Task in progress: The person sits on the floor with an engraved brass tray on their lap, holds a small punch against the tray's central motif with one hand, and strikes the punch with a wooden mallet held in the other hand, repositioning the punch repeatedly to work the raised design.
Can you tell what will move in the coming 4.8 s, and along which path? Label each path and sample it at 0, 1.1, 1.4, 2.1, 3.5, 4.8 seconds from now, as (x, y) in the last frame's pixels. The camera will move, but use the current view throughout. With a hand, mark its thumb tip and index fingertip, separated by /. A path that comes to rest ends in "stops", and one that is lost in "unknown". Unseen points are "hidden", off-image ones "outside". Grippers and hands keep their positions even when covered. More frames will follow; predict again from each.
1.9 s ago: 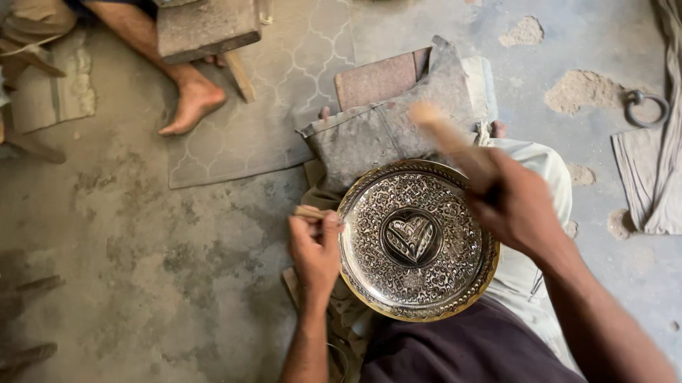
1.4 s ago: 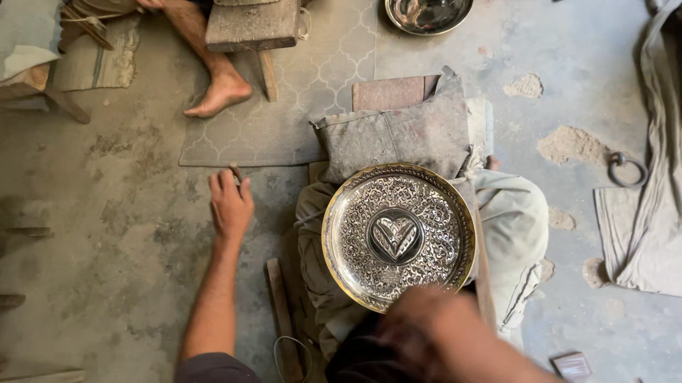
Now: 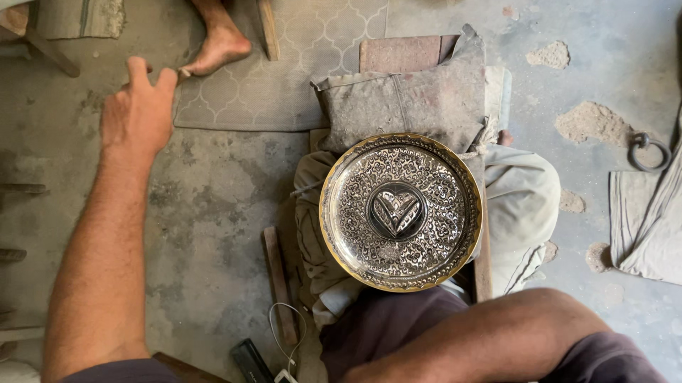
wooden mallet stick: (483, 239) (483, 239) (483, 239) (488, 229) (544, 154) (538, 182)
small punch: (176, 73) (255, 119) (386, 192) (413, 193) (426, 190) (442, 200)
left hand: (167, 91)/(177, 61) (271, 124)/(259, 125) (405, 198)/(394, 193) (423, 204)/(417, 196) (433, 202)/(429, 184) (437, 214)/(440, 195)
right hand: outside (432, 339)/(414, 340) (490, 240)/(500, 208) (487, 228)/(494, 221) (565, 186)/(556, 151) (565, 219)/(557, 185)

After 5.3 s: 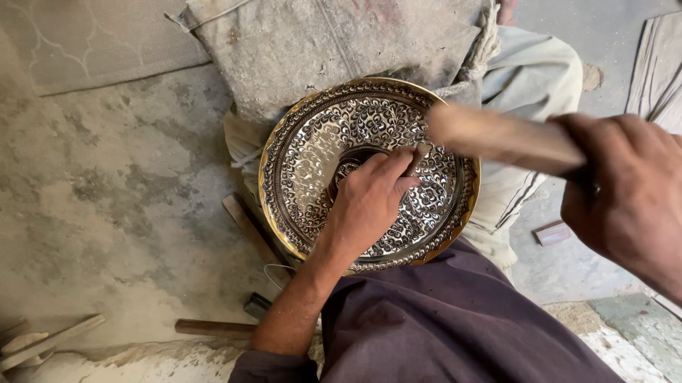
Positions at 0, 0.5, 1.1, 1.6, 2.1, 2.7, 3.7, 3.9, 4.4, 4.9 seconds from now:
wooden mallet stick: (549, 149) (563, 135) (472, 130) (444, 142) (479, 127) (541, 186) (543, 155) (531, 152) (431, 151) (478, 134)
small punch: (418, 157) (401, 158) (378, 180) (381, 179) (383, 179) (430, 170) (419, 168) (405, 171) (367, 191) (372, 180)
left hand: (420, 181)/(418, 152) (411, 173)/(407, 146) (399, 179)/(385, 176) (395, 182)/(378, 180) (401, 180)/(387, 177) (418, 184)/(425, 165) (417, 180)/(426, 154) (410, 182)/(408, 157) (389, 190)/(373, 189) (396, 191)/(380, 187)
right hand: (578, 169)/(566, 120) (602, 156)/(583, 110) (509, 125)/(480, 91) (470, 139)/(435, 86) (520, 119)/(480, 82) (559, 203)/(551, 157) (570, 164)/(559, 127) (557, 162)/(536, 117) (472, 155)/(448, 103) (526, 148)/(488, 95)

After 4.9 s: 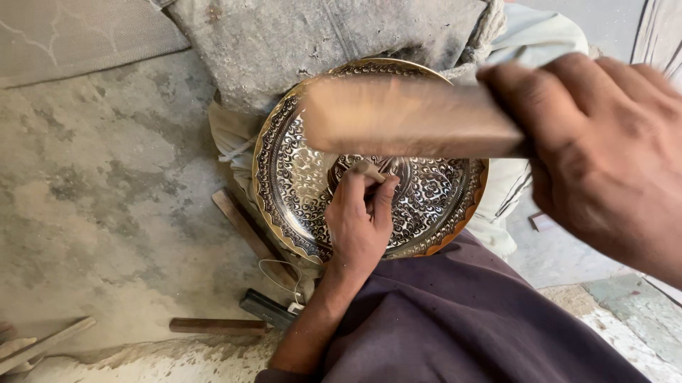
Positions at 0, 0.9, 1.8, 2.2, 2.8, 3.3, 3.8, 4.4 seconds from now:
wooden mallet stick: (485, 121) (537, 200) (547, 123) (470, 142) (614, 129) (487, 141) (438, 152) (526, 169)
small punch: (370, 172) (427, 178) (398, 166) (407, 168) (420, 171) (378, 184) (391, 180) (408, 175)
left hand: (395, 183)/(378, 179) (417, 189)/(428, 167) (404, 181)/(400, 157) (391, 186)/(375, 181) (407, 187)/(421, 164) (393, 189)/(378, 183) (380, 191)/(360, 184) (410, 189)/(411, 171)
right hand: (538, 136)/(498, 78) (550, 208)/(556, 174) (545, 154)/(567, 93) (517, 147)/(483, 101) (564, 186)/(581, 150) (535, 145)/(491, 107) (459, 158)/(418, 109) (563, 194)/(543, 146)

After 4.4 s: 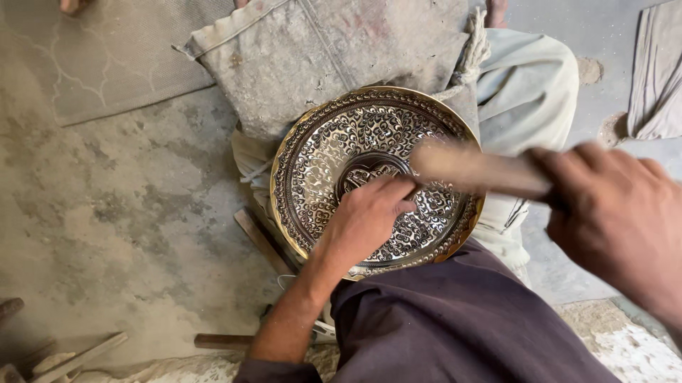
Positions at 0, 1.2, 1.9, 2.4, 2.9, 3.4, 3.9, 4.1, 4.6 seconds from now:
wooden mallet stick: (527, 179) (543, 236) (559, 192) (580, 156) (554, 119) (536, 148) (543, 133) (552, 101) (526, 124)
small punch: (413, 188) (427, 207) (379, 163) (414, 159) (414, 158) (413, 159) (394, 169) (397, 167) (399, 175)
left hand: (415, 202)/(416, 184) (397, 211)/(424, 200) (391, 180)/(387, 158) (418, 177)/(419, 150) (420, 175)/(418, 150) (420, 170)/(415, 149) (411, 181)/(400, 170) (411, 180)/(400, 165) (414, 180)/(404, 154)
right hand: (566, 202)/(541, 157) (517, 239)/(544, 223) (535, 214)/(563, 179) (546, 184)/(568, 160) (545, 144)/(548, 104) (562, 151)/(557, 134) (573, 143)/(565, 105) (522, 147)/(541, 105) (534, 118)/(520, 100)

